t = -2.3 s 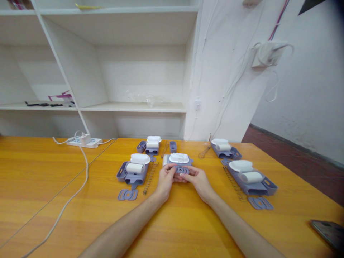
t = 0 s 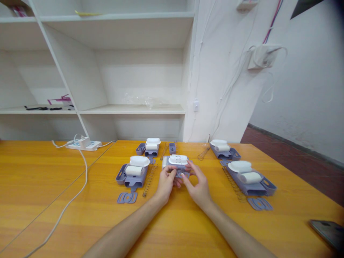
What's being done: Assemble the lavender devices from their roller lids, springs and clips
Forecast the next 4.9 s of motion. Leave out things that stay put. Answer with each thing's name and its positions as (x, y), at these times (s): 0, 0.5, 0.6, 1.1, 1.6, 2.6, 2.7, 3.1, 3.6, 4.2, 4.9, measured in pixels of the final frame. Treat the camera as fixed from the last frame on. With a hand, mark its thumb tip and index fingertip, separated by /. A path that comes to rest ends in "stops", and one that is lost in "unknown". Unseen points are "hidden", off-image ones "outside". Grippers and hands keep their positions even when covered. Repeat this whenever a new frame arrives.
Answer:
flat lavender slotted clip: (183, 174) (181, 183) (181, 183) (200, 180) (198, 180) (199, 180) (199, 179) (204, 180) (204, 183) (217, 165) (220, 167)
metal coil spring: (180, 164) (183, 173) (184, 173) (197, 171) (196, 170) (197, 169) (197, 169) (199, 171) (197, 173) (205, 168) (205, 169)
lavender end cap: (173, 148) (173, 148) (173, 148) (173, 148) (173, 148) (178, 147) (177, 143) (173, 136) (175, 146) (179, 180) (181, 173)
left hand: (178, 169)/(177, 169) (178, 171)/(176, 169) (177, 169)/(177, 170) (176, 159)/(176, 159) (182, 146)/(175, 150) (179, 150)/(175, 148) (181, 146)/(175, 145) (173, 137)/(165, 133) (170, 138)/(171, 140) (178, 163)/(181, 168) (177, 162)/(181, 166)
right hand: (185, 176)/(188, 161) (192, 172)/(187, 162) (191, 171)/(188, 164) (195, 167)/(196, 158) (194, 167)/(194, 158) (194, 167)/(194, 159) (194, 167)/(194, 159) (195, 166)/(193, 159) (191, 169)/(191, 165) (191, 167)/(193, 169) (191, 166)/(192, 169)

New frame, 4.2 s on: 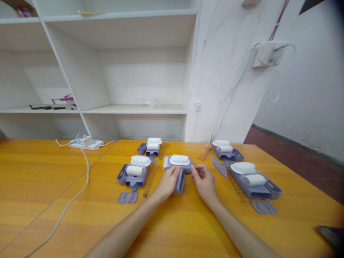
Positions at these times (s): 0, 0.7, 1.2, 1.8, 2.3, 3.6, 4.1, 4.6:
flat lavender slotted clip: (219, 167) (222, 169) (220, 179) (217, 178) (214, 179) (210, 177) (201, 165) (196, 151)
metal coil spring: (206, 169) (207, 170) (205, 175) (201, 176) (198, 177) (195, 177) (188, 171) (186, 161)
lavender end cap: (180, 181) (183, 174) (179, 173) (178, 175) (181, 176) (180, 176) (175, 174) (177, 173)
left hand: (179, 164)/(182, 169) (178, 162)/(182, 167) (174, 163)/(177, 164) (172, 163)/(177, 165) (175, 164)/(179, 166) (178, 167)/(180, 167) (168, 163)/(173, 163) (169, 163)/(173, 164)
right hand: (193, 168)/(194, 170) (193, 168)/(194, 170) (189, 171)/(192, 168) (186, 173)/(188, 171) (184, 175)/(185, 173) (183, 175)/(183, 174) (181, 178)/(182, 170) (181, 181)/(180, 169)

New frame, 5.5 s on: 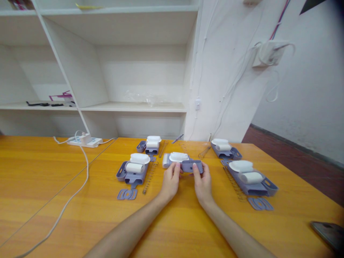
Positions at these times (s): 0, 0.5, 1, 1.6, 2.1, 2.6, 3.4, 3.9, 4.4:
lavender device body with fitted white lid: (177, 160) (179, 162) (180, 164) (178, 159) (176, 158) (178, 159) (181, 160) stops
flat lavender slotted clip: (178, 138) (198, 137) (194, 146) (192, 146) (191, 146) (194, 151) (193, 150) (206, 166) (203, 153)
metal coil spring: (184, 150) (203, 149) (202, 154) (203, 153) (203, 153) (205, 151) (205, 152) (212, 151) (214, 148)
lavender end cap: (192, 167) (207, 163) (210, 163) (213, 162) (216, 161) (224, 155) (225, 155) (235, 151) (236, 150)
left hand: (178, 164)/(182, 169) (182, 172)/(172, 154) (182, 174)/(171, 160) (180, 168)/(169, 156) (177, 167)/(165, 153) (180, 169)/(169, 153) (182, 172)/(171, 154) stops
right hand: (195, 165)/(197, 162) (210, 161)/(213, 159) (211, 160)/(220, 159) unknown

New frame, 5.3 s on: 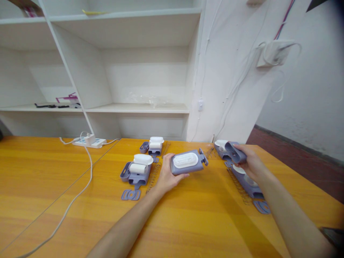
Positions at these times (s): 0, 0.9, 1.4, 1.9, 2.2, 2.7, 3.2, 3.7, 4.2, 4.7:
lavender device body with fitted white lid: (187, 163) (188, 163) (187, 162) (187, 163) (189, 165) (188, 165) (188, 164) (189, 164) (189, 166) (191, 168)
metal coil spring: (213, 150) (211, 152) (211, 151) (209, 153) (205, 159) hidden hidden hidden hidden hidden
lavender end cap: (235, 153) (231, 152) (233, 149) (222, 153) (212, 159) (209, 161) (209, 163) (210, 162) (208, 164) (208, 168)
left hand: (187, 175)/(176, 155) (187, 175)/(177, 156) (187, 175)/(176, 156) (188, 176)/(177, 156) (189, 178)/(179, 157) (189, 177)/(179, 157) (189, 177)/(179, 157) (190, 177)/(180, 157) (189, 178)/(181, 157) (190, 180)/(183, 160)
right hand: (234, 145)/(232, 148) (230, 145)/(226, 145) (232, 143)/(230, 142) (219, 147)/(216, 146) (209, 153)/(206, 151) (206, 155)/(203, 153) (204, 156)/(202, 158) (203, 156)/(204, 156) (203, 158)/(204, 159) (203, 159)/(202, 156)

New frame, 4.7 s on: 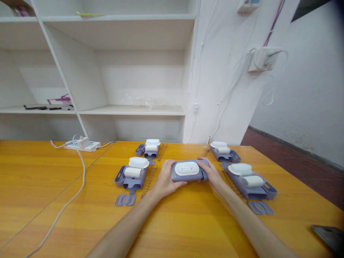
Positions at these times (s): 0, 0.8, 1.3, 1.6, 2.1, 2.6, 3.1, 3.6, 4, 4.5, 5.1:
lavender device body with fitted white lid: (187, 171) (189, 173) (186, 169) (187, 166) (183, 162) (183, 159) (182, 152) stops
lavender end cap: (204, 170) (204, 173) (200, 175) (188, 177) (184, 173) (183, 169) (182, 160) stops
left hand: (185, 183)/(178, 163) (186, 187)/(180, 164) (182, 177)/(175, 159) (187, 184)/(183, 167) (179, 174)/(179, 167) (179, 178)/(176, 182) stops
right hand: (199, 161)/(198, 159) (199, 164)/(199, 165) (201, 165)/(200, 166) (194, 168)/(196, 171) (188, 176)/(185, 169) (181, 179)/(181, 174) (183, 167)/(182, 163) (184, 166)/(184, 162) (185, 177)/(184, 170) (185, 178)/(183, 172) (184, 176)/(184, 165)

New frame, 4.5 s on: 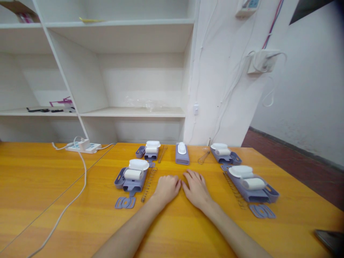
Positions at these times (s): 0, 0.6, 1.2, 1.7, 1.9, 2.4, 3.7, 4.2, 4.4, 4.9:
white oval lid: (241, 171) (241, 171) (241, 171) (236, 171) (239, 170) (187, 181) (170, 178) (168, 176) (166, 174) (165, 174)
white roller: (254, 184) (254, 184) hidden hidden hidden (193, 190) (181, 182) (179, 179) (177, 176) (177, 176)
open lavender device body: (251, 191) (251, 191) (251, 191) (251, 191) (251, 191) (251, 191) hidden (239, 176) (226, 171) (208, 188)
left hand: (180, 180)/(176, 184) (180, 180)/(176, 184) (180, 181)/(175, 184) (180, 180)/(175, 185) (179, 180)/(175, 184) (175, 173)/(174, 180) (191, 190)/(183, 177) (186, 183)/(180, 174) (183, 179)/(178, 173) (182, 179)/(177, 173)
right hand: (185, 180)/(183, 174) (184, 178)/(184, 168) (224, 167)/(231, 155) (231, 172)/(236, 166) (233, 169)/(241, 165) (189, 187)/(186, 174) unknown

